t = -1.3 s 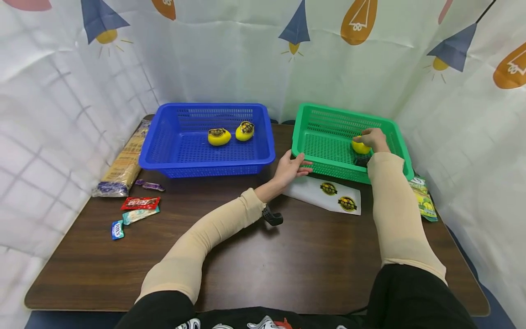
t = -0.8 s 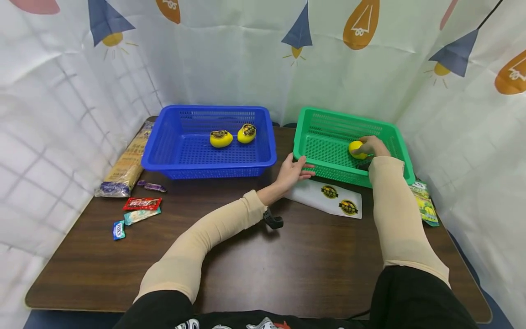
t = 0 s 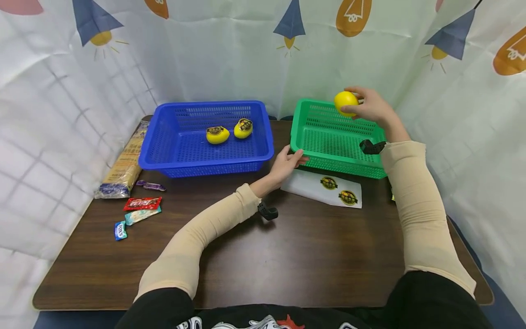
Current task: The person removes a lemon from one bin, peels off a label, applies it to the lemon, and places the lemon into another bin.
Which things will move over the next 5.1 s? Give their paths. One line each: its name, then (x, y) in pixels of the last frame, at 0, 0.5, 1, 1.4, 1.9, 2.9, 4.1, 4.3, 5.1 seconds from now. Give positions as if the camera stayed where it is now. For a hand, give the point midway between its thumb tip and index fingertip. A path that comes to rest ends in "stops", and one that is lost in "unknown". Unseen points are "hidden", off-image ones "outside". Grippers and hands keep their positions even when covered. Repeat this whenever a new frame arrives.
yellow lemon: (346, 103) (320, 149) (305, 200) (300, 209) stops
black and gold oval label: (329, 183) (329, 183) (329, 183) (329, 183) (329, 183) (325, 185) (303, 206) stops
left hand: (293, 147) (288, 151) (296, 169) (303, 174) (302, 180) (299, 183) (296, 180) (297, 195) (297, 213)
right hand: (336, 96) (310, 150) (293, 202) (289, 211) (311, 180) (317, 182) (298, 202) (296, 202) (292, 203)

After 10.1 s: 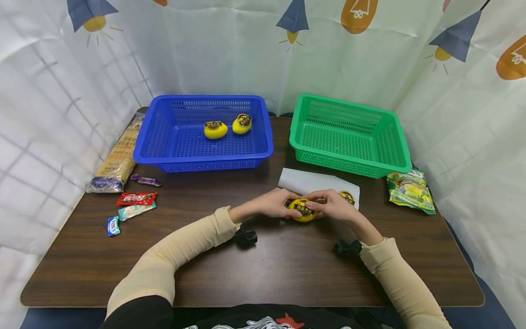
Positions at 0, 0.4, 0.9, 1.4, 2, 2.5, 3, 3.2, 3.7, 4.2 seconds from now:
yellow lemon: (302, 210) (302, 210) (302, 210) (301, 211) (303, 211) (302, 207) (294, 180) (280, 152) (220, 79) (190, 118)
black and gold oval label: (303, 208) (302, 209) (304, 209) (303, 210) (303, 209) (303, 205) (292, 178) (278, 150) (218, 76) (189, 114)
left hand: (296, 211) (296, 211) (295, 213) (294, 215) (296, 215) (294, 212) (283, 183) (270, 153) (209, 80) (178, 117)
right hand: (296, 204) (297, 203) (297, 200) (293, 204) (296, 202) (299, 195) (301, 172) (296, 154) (266, 135) (258, 140)

